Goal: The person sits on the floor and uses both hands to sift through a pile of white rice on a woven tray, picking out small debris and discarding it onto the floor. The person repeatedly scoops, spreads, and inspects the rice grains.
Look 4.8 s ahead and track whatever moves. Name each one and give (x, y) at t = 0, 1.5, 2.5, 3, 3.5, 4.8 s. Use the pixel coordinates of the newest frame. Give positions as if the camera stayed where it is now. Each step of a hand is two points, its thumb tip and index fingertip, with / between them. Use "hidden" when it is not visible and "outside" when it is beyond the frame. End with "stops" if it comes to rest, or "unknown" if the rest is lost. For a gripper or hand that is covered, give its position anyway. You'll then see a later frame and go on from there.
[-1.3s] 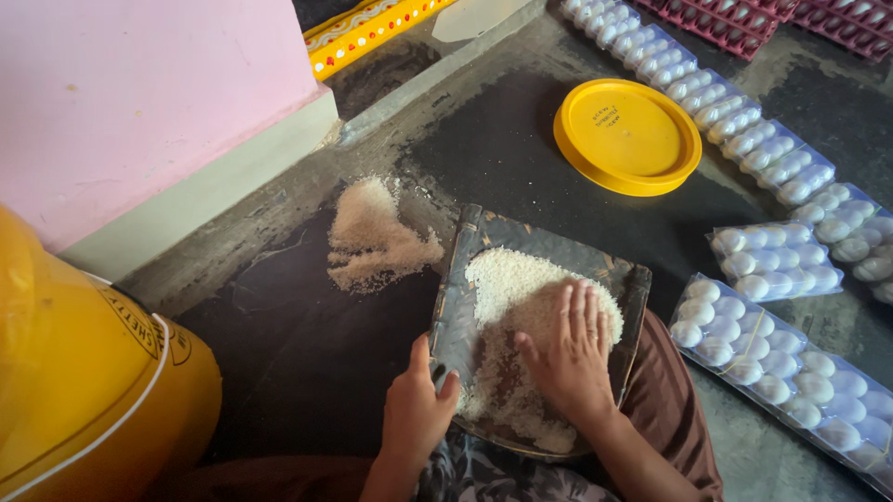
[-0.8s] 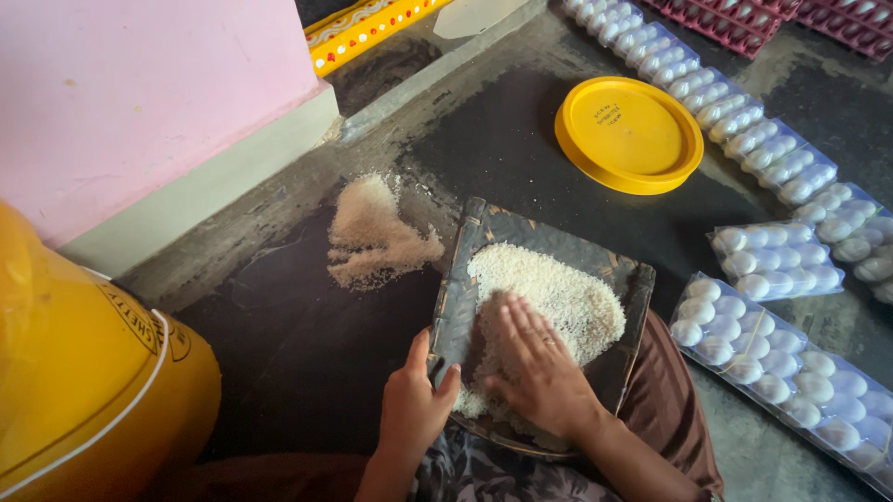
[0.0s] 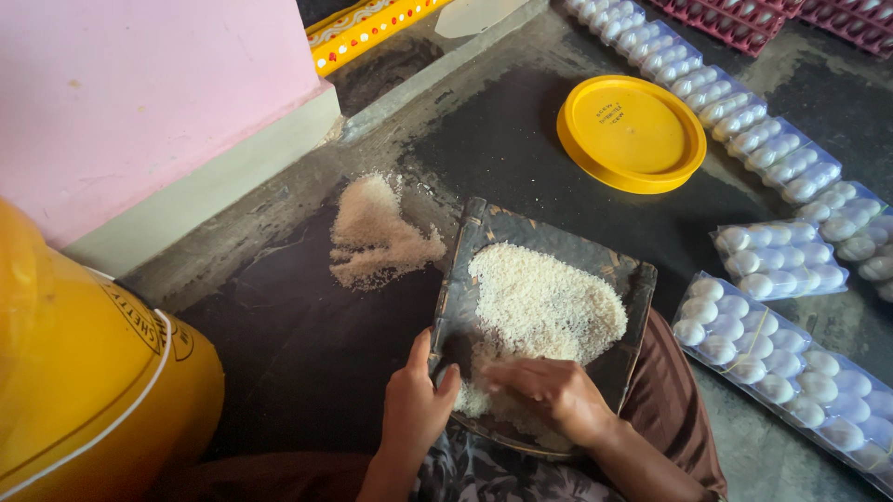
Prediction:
right hand: (505, 390)/(492, 371) (515, 302)/(524, 256) (526, 365)/(522, 346) (589, 326)/(593, 294) (483, 374)/(495, 326) (581, 298)/(572, 281)

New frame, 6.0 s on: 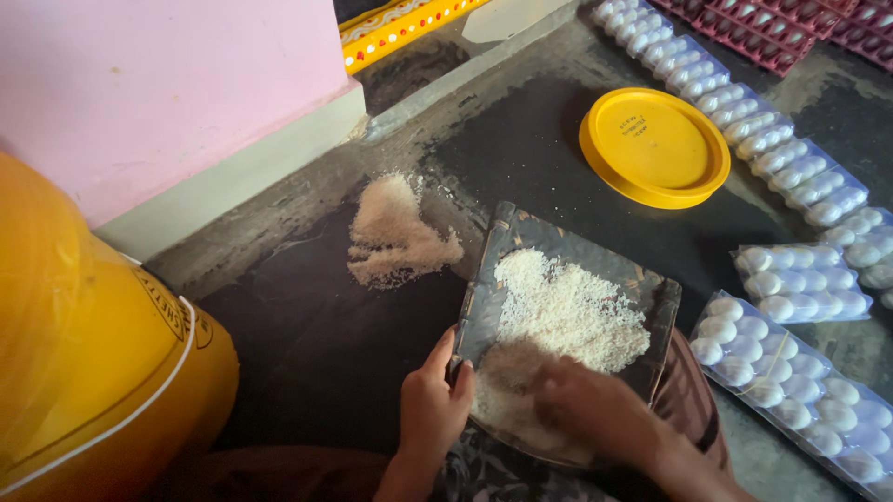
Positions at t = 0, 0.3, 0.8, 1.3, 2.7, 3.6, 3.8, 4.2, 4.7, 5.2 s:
left hand: (467, 363)/(453, 325) (464, 364)/(448, 326) (466, 360)/(452, 321) (464, 365)/(449, 323) (464, 363)/(451, 326) (463, 364)/(450, 327) (463, 365)/(449, 324) (462, 364)/(450, 322) (462, 365)/(448, 322) (521, 380)/(515, 362)
right hand: (548, 413)/(545, 414) (551, 321)/(543, 317) (590, 339)/(583, 314) (579, 400)/(567, 387) (565, 351)/(562, 333) (539, 351)/(540, 336) (540, 350)/(541, 338) (573, 324)/(563, 315) (575, 325)/(565, 319) (528, 374)/(517, 374)

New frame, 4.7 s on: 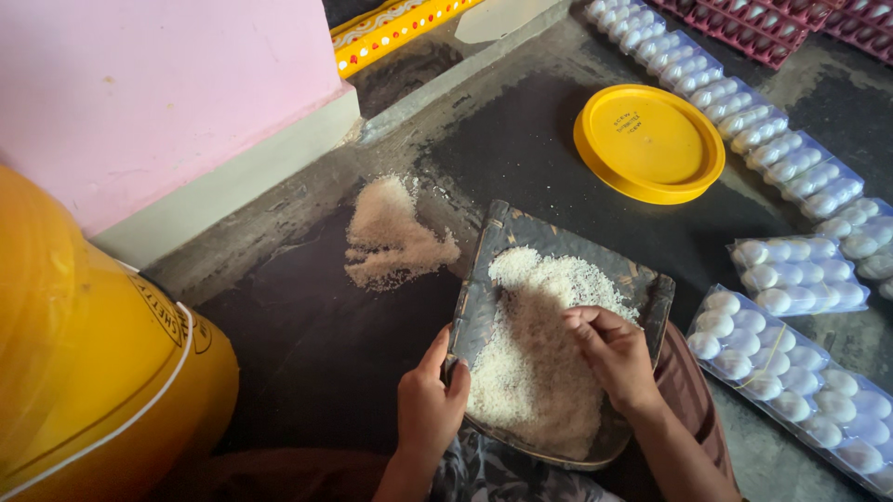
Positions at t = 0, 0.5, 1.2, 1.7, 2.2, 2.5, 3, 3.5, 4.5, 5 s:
woven winnowing tray: (558, 336) (549, 340) (549, 340) (549, 340) (549, 340) (555, 337) (527, 313) (460, 266) (456, 264) (453, 226)
pile of white rice: (546, 349) (546, 349) (546, 349) (546, 349) (545, 351) (546, 350) (520, 331) (474, 306) (457, 307) (443, 285)
left hand: (460, 364)/(446, 322) (518, 379)/(511, 361) (534, 402)/(528, 392) (537, 458)/(534, 430) (448, 326)/(435, 314) (468, 341)/(455, 311) (438, 332)/(422, 310) (395, 315)/(371, 299) (369, 281)/(391, 293) (354, 275)/(373, 282)
right hand: (572, 322)/(562, 317) (525, 372)/(515, 372) (529, 365)/(514, 364) (542, 353)/(526, 358) (532, 379)/(522, 370) (529, 388)/(522, 381) (691, 306)/(677, 280) (568, 316)/(550, 289) (537, 252)/(526, 279) (537, 234)/(519, 260)

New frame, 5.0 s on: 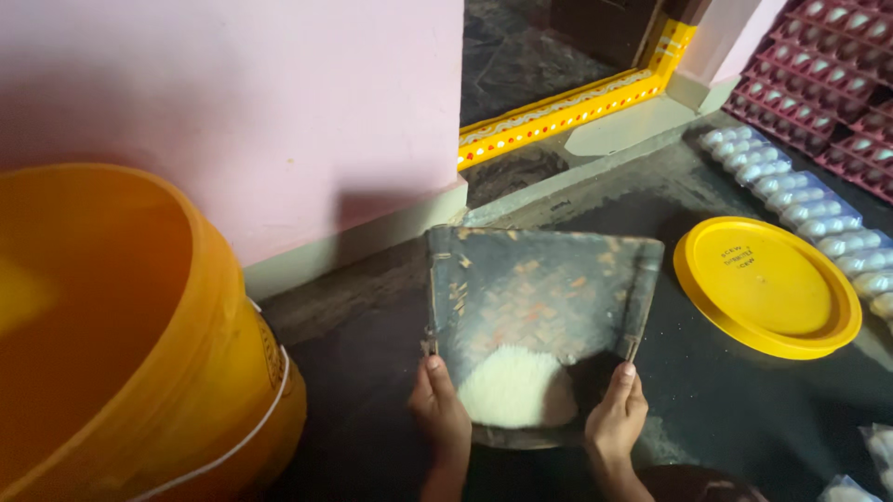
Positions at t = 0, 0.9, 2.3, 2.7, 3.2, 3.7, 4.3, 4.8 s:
woven winnowing tray: (537, 329) (510, 377) (535, 350) (516, 382) (514, 380) (524, 386) (515, 384) (513, 380)
pile of white rice: (518, 389) (501, 410) (518, 371) (512, 413) (513, 405) (523, 419) (512, 412) (510, 415)
left hand: (432, 354)/(447, 364) (424, 369)/(431, 380) (435, 366)/(450, 379) (434, 377)/(447, 394) (432, 373)/(449, 390) (430, 376)/(443, 389) (418, 376)/(450, 392) (415, 373)/(438, 391)
right hand: (625, 357)/(599, 377) (587, 377)/(583, 394) (612, 379)/(598, 393) (603, 385)/(599, 399) (597, 381)/(595, 392) (605, 388)/(605, 397) (595, 384)/(594, 400) (587, 385)/(588, 400)

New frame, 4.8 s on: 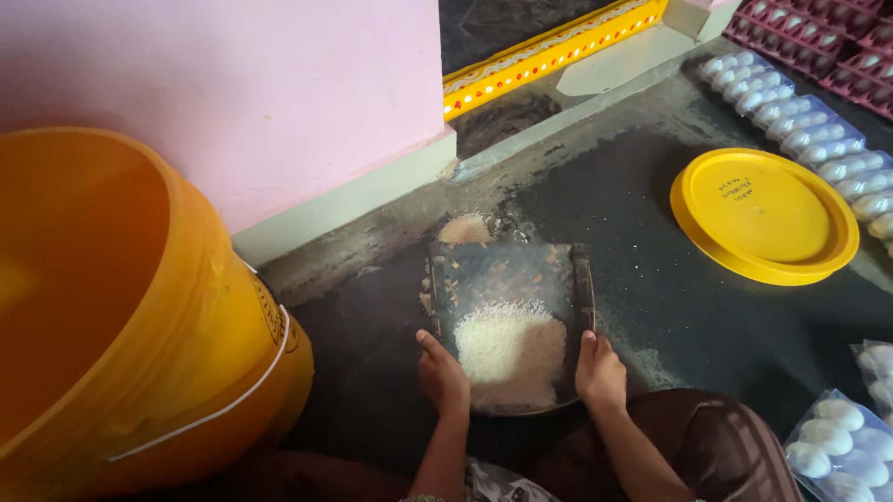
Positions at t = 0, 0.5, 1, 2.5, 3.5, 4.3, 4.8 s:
woven winnowing tray: (512, 325) (516, 320) (527, 310) (517, 306) (529, 345) (555, 365) (559, 367)
pile of white rice: (511, 357) (515, 346) (526, 325) (514, 344) (519, 418) (531, 440) (534, 441)
left hand: (416, 324)/(440, 341) (418, 325)/(443, 339) (427, 325)/(454, 332) (446, 321)/(453, 331) (436, 327)/(443, 336) (484, 388)/(472, 337) (486, 382)/(475, 332)
right hand: (585, 324)/(587, 339) (592, 325)/(596, 335) (600, 324)/(607, 332) (616, 314)/(581, 317) (686, 342)/(619, 357) (702, 357)/(668, 329) (707, 355)/(676, 324)

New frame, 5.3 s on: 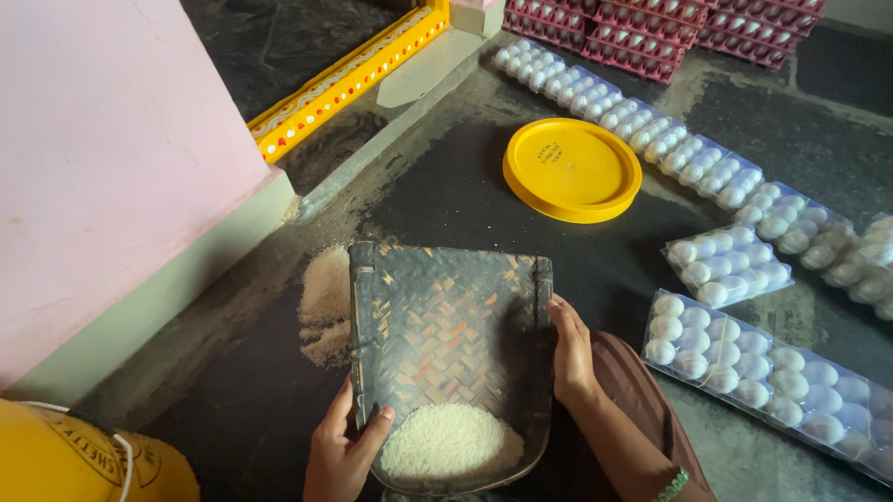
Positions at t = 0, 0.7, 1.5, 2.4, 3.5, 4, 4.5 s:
right hand: (555, 304)/(536, 291) (582, 307)/(635, 280) (590, 306)/(624, 277) (587, 304)/(620, 276) (577, 304)/(614, 274) (594, 257)/(581, 251) (461, 447)/(454, 434)

